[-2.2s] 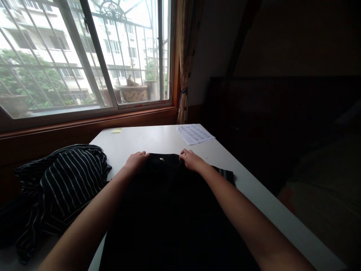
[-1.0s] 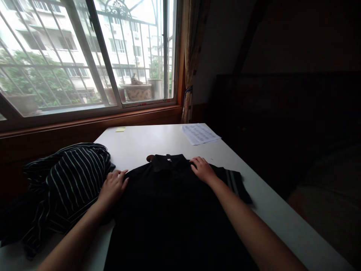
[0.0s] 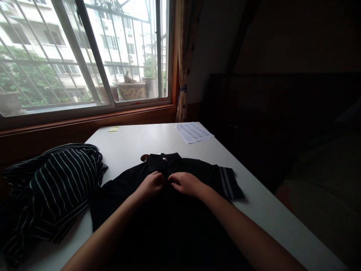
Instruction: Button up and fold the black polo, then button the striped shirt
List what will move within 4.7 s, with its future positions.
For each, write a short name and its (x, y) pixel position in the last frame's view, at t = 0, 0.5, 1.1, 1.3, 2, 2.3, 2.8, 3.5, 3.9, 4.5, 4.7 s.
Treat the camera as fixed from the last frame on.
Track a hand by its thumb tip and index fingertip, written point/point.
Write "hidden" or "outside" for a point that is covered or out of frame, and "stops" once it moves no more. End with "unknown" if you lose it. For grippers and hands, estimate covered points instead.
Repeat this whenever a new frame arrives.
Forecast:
left hand: (161, 184)/(164, 185) (165, 185)/(167, 184) (163, 182)/(165, 182) (163, 182)/(165, 182) (167, 186)/(170, 185) (169, 188)/(170, 186) (170, 184)/(171, 183) stops
right hand: (174, 184)/(169, 181) (172, 188)/(174, 187) (168, 187)/(173, 186) (169, 187)/(173, 186) (175, 186)/(176, 187) (176, 186)/(176, 186) (175, 185)/(176, 185) (175, 185)/(170, 177) (176, 185)/(172, 185) stops

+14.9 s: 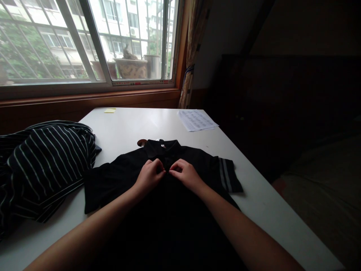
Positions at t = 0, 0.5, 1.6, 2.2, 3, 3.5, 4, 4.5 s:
left hand: (164, 171)/(163, 171) (165, 172)/(164, 167) (153, 162)/(154, 154) (151, 162)/(153, 155) (151, 162)/(152, 156) (151, 162)/(156, 157) (157, 168)/(165, 163) (157, 169)/(166, 163)
right hand: (171, 171)/(171, 172) (176, 168)/(173, 162) (173, 172)/(170, 161) (163, 197)/(155, 184) (172, 170)/(167, 165) stops

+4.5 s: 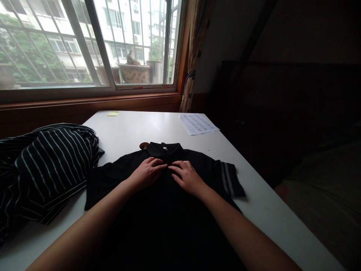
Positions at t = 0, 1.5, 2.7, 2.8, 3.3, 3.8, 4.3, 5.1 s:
left hand: (159, 172)/(169, 167) (158, 174)/(169, 171) (164, 168)/(165, 167) (165, 168)/(165, 167) (164, 167)/(165, 167) (165, 167)/(166, 166) stops
right hand: (174, 176)/(169, 167) (175, 164)/(175, 164) (173, 165)/(173, 166) stops

